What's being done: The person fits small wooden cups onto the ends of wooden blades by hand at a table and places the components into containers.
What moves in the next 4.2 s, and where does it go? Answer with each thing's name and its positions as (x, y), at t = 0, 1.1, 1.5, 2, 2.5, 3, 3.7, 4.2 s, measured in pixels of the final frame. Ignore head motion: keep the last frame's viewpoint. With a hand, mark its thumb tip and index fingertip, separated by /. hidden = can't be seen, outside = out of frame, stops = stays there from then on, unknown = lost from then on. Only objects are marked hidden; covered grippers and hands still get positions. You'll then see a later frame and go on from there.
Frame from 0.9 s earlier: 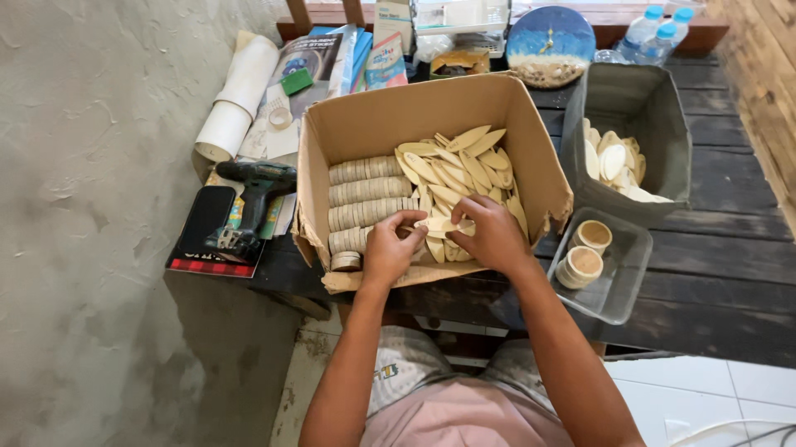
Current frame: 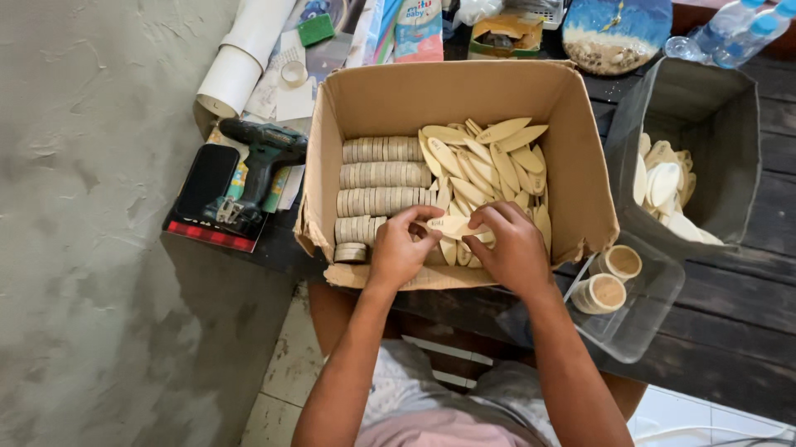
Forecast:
flat oval wooden blade: (454, 226) (459, 223) (457, 228) (458, 226) (455, 224) (435, 223) (436, 229) (444, 221)
left hand: (442, 239)/(443, 216) (439, 236)/(442, 214) (438, 238)/(442, 217) (440, 239)/(442, 216) (435, 233)/(442, 208) (424, 226)/(441, 191) (422, 215)/(422, 191) (420, 216)/(424, 202)
right hand: (470, 242)/(473, 229) (473, 234)/(475, 223) (474, 237)/(475, 223) (475, 236)/(478, 225) (472, 232)/(474, 226) (429, 249)/(426, 249) (439, 249)/(451, 240) (460, 225)/(463, 227)

